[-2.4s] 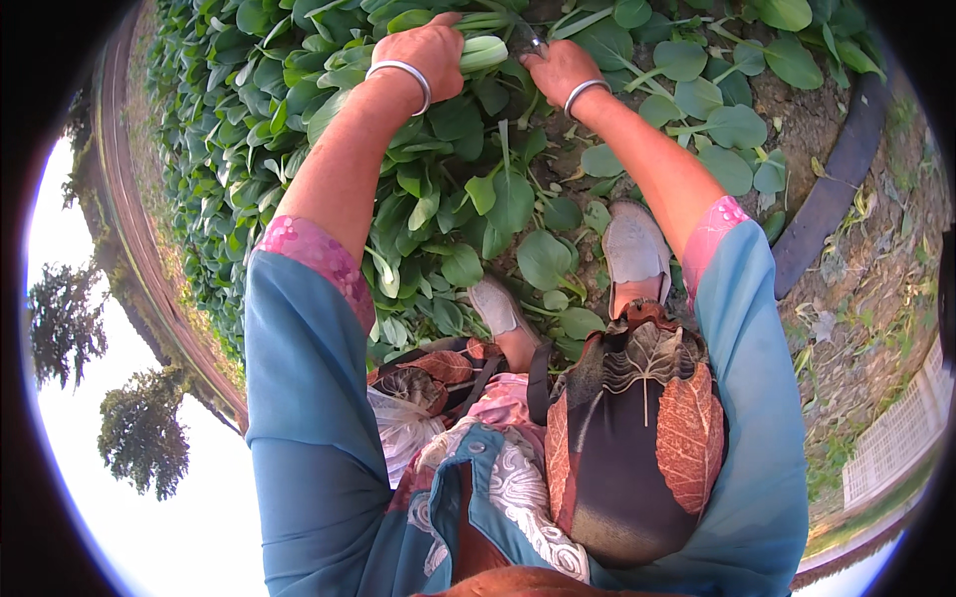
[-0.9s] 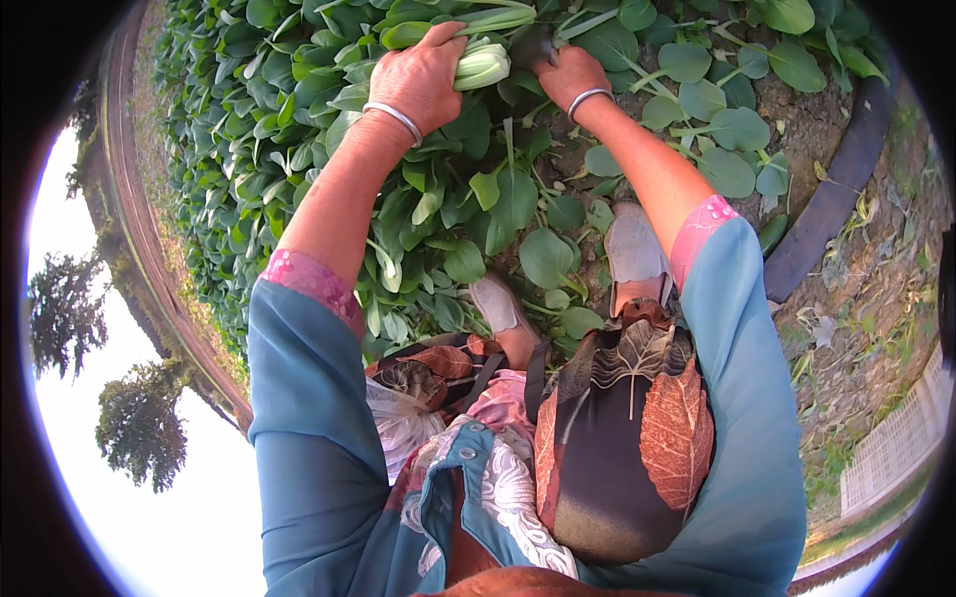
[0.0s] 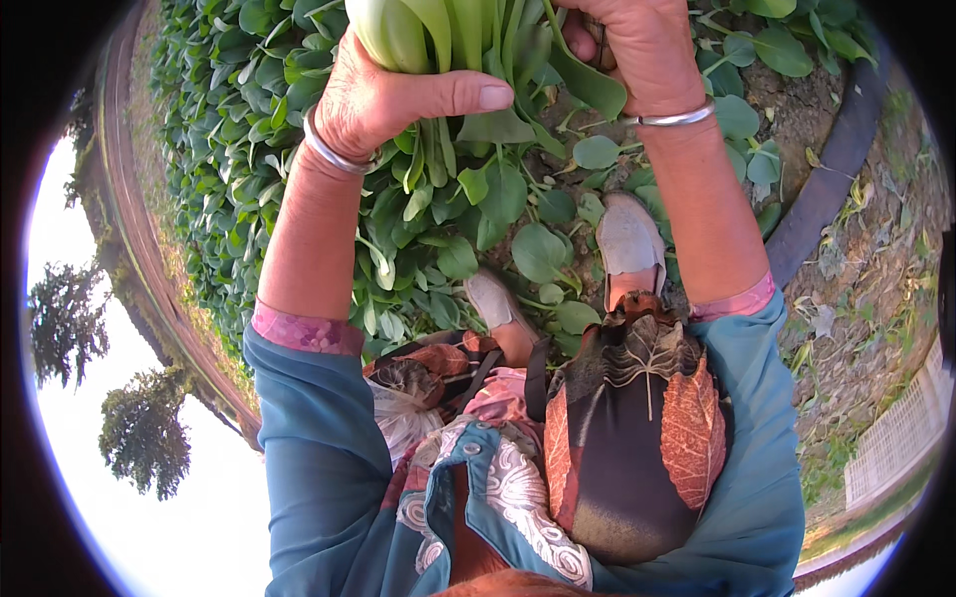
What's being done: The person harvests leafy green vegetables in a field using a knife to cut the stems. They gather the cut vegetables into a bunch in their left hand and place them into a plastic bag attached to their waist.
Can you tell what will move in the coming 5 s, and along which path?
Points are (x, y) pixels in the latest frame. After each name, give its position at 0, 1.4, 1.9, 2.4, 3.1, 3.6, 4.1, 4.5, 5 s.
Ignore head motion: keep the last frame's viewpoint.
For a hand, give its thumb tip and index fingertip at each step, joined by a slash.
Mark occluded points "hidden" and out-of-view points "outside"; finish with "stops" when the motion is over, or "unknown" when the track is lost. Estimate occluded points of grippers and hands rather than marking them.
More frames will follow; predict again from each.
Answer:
small harvesting knife: hidden (521, 61) (517, 56) (524, 59) (520, 64) outside (112, 352) (170, 376) (194, 382)
bunch of bok choy: (441, 42) (466, 74) (474, 82) (464, 85) (464, 85) (350, 157) (199, 380) (240, 393) (308, 429)
left hand: (496, 77)/outside (442, 101)/(448, 69) (450, 104)/(457, 71) (452, 115)/(450, 72) (455, 111)/(453, 68) (380, 191)/(366, 125) (225, 405)/(176, 363) (262, 422)/(215, 380) (293, 434)/(247, 426)
right hand: outside (516, 73)/(532, 90) (514, 71)/(531, 90) (517, 76)/(534, 97) (524, 79)/(533, 79) (416, 46)/(414, 15) (181, 376)/(160, 344) (207, 388)/(198, 369) (254, 450)/(254, 444)

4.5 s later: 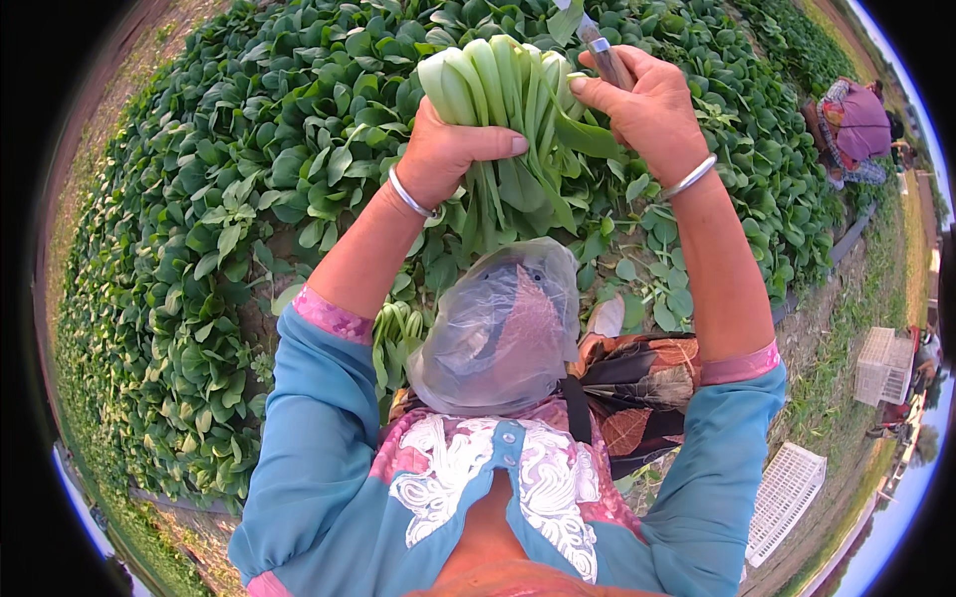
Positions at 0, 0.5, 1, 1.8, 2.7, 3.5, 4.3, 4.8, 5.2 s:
small harvesting knife: (595, 42) (555, 55) (515, 71) (669, 221) (627, 217) (617, 212) (687, 185) (617, 224) (629, 203)
bunch of bok choy: (500, 104) (369, 213) (307, 273) (340, 286) hidden hidden hidden hidden hidden
bunch of bok choy: hidden hidden hidden hidden hidden (612, 179) (643, 172) (597, 224) (593, 220)
left hand: (519, 146)/(519, 73) (351, 193)/(345, 108) (305, 294)/(297, 247) (332, 295)/(311, 266) (622, 217)/(626, 203) (584, 197)/(594, 179) (637, 189)/(635, 170) (584, 217)/(599, 212) (578, 208)/(593, 203)
right hand: (579, 85)/(589, 77) (350, 127)/(370, 126) (504, 117)/(513, 119) (644, 239)/(652, 249) (621, 216)/(622, 229) (612, 212)/(610, 223) (674, 178)/(669, 181) (613, 229)/(615, 234) (618, 203)/(617, 213)

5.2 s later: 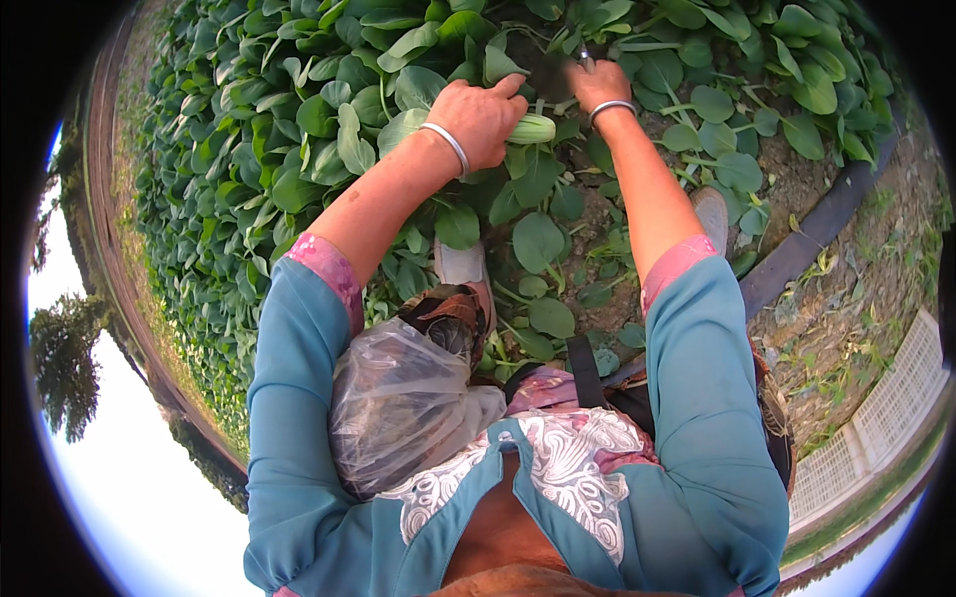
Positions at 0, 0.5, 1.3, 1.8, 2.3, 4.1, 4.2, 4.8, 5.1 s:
small harvesting knife: (584, 57) (537, 59) (511, 97) (507, 96) hidden (529, 105) (527, 104) (518, 103) (514, 101)
bunch of bok choy: (524, 130) (460, 106) (460, 109) (461, 102) (465, 100) (457, 137) (452, 136) (437, 135) (437, 136)
left hand: (485, 135)/(506, 110) (434, 120)/(448, 82) (435, 120)/(443, 92) (446, 120)/(445, 88) (444, 124)/(436, 95) (428, 147)/(446, 114) stops
right hand: (567, 67)/(579, 78) (526, 88)/(551, 94) (503, 112)/(516, 115) (503, 112)/(512, 111) (506, 114)/(519, 112) (519, 120)/(534, 118) (519, 118)/(535, 118) (512, 117)/(527, 114) (513, 118)/(526, 114)

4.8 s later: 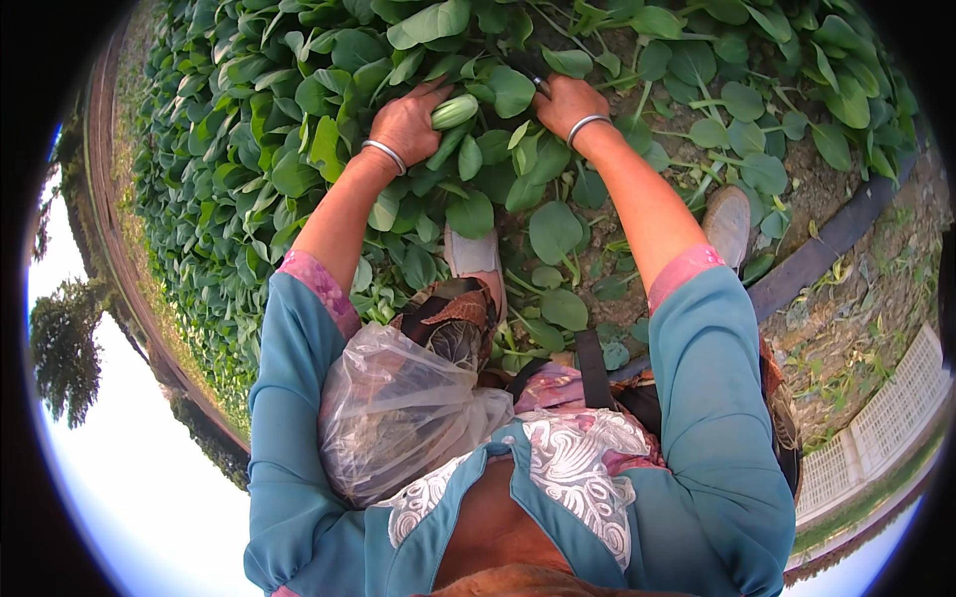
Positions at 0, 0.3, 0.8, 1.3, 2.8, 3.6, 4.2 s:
small harvesting knife: (539, 84) (536, 81) (528, 82) (535, 28) (503, 114) (500, 78) (498, 39)
bunch of bok choy: (451, 113) (451, 114) (452, 117) (458, 170) (436, 133) (441, 138) (434, 151)
left hand: (439, 122)/(453, 88) (440, 124)/(454, 89) (437, 127)/(452, 93) (457, 169)/(464, 117) (414, 147)/(429, 118) (416, 150)/(431, 119) (428, 164)/(432, 114)
right hand: (533, 98)/(549, 95) (534, 99)/(547, 96) (528, 104)/(541, 96) (515, 46)/(507, 50) (499, 130)/(516, 131) (506, 122)/(508, 118) (468, 62)/(479, 73)

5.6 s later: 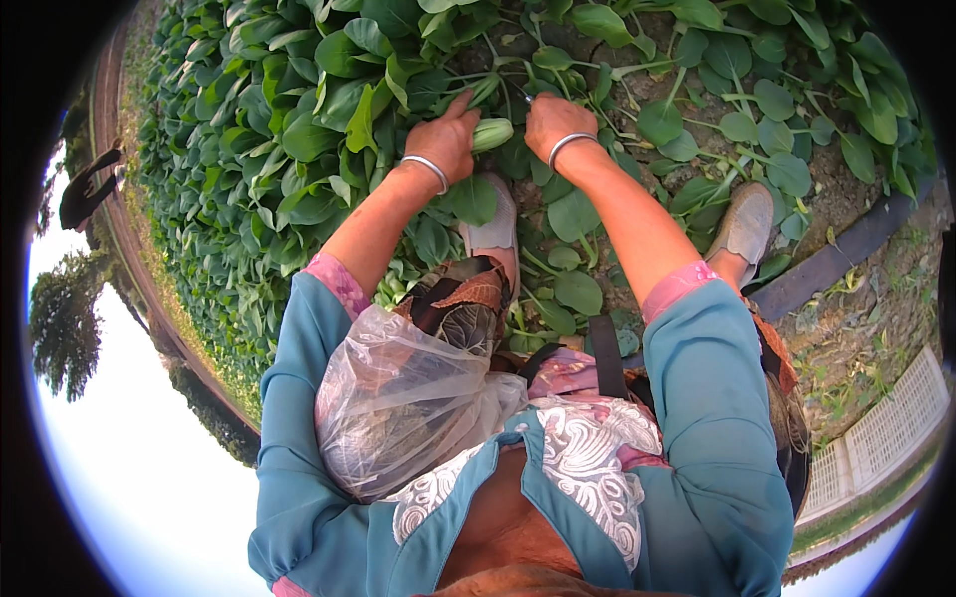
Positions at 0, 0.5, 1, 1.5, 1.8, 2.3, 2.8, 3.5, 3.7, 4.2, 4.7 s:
small harvesting knife: (527, 99) (538, 75) (554, 41) (538, 56) (495, 89) (475, 83) (472, 85) (472, 90) (465, 86) (467, 107) (477, 91)
bunch of bok choy: (487, 136) (483, 131) (501, 145) (498, 97) (441, 102) (432, 102) (433, 105) (434, 115) (432, 117) (436, 123) (427, 123)
left hand: (461, 146)/(476, 115) (460, 146)/(472, 111) (496, 172)/(505, 108) (468, 118)/(486, 77) (405, 113)/(416, 90) (400, 113)/(411, 87) (405, 110)/(417, 84) (406, 117)/(420, 88) (404, 118)/(419, 89) (404, 124)/(421, 89) (395, 131)/(413, 95)
right hand: (537, 124)/(545, 115) (538, 128)/(539, 125) (528, 71)/(536, 78) (524, 91)/(540, 100) (490, 105)/(508, 105) (470, 96)/(487, 99) (461, 101)/(477, 106) (460, 106)/(474, 111) (460, 101)/(473, 104) (460, 118)/(473, 115) (474, 109)/(491, 107)

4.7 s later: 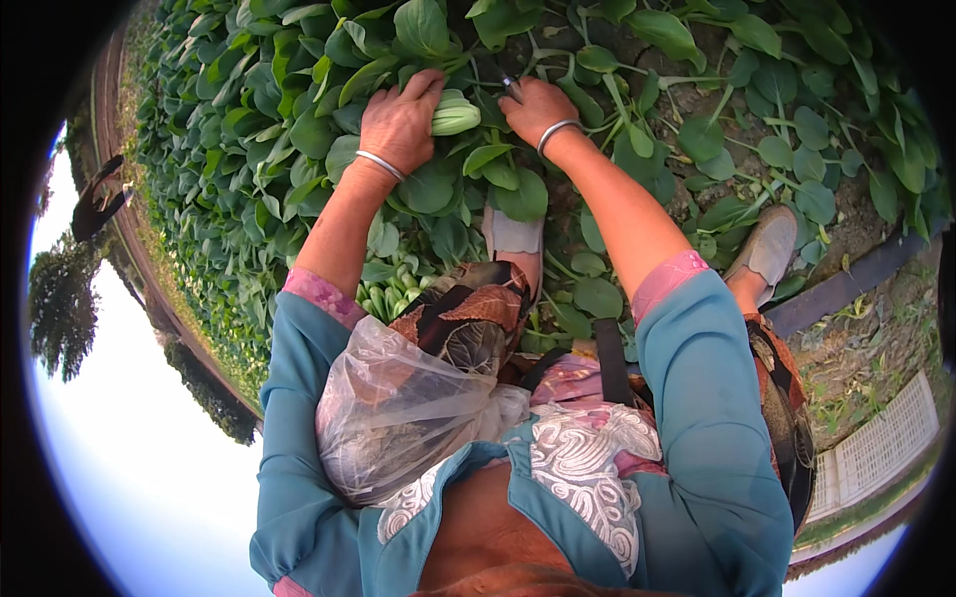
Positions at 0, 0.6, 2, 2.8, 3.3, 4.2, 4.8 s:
small harvesting knife: (506, 82) (502, 73) (331, 126) (165, 297) (163, 335) (627, 4) (571, 51)
bunch of bok choy: (453, 113) (447, 117) (302, 278) (270, 356) (273, 332) (362, 290) hidden
left hand: (418, 121)/(439, 82) (414, 119)/(435, 84) (344, 308)/(284, 232) (292, 376)/(244, 345) (298, 358)/(259, 324) (423, 287)/(363, 281) (364, 284)/(336, 259)
right hand: (502, 102)/(520, 100) (520, 97)/(521, 88) (360, 205)/(372, 184) (245, 307)/(247, 277) (219, 333)/(222, 318) (577, 47)/(604, 55) (571, 84)/(594, 74)

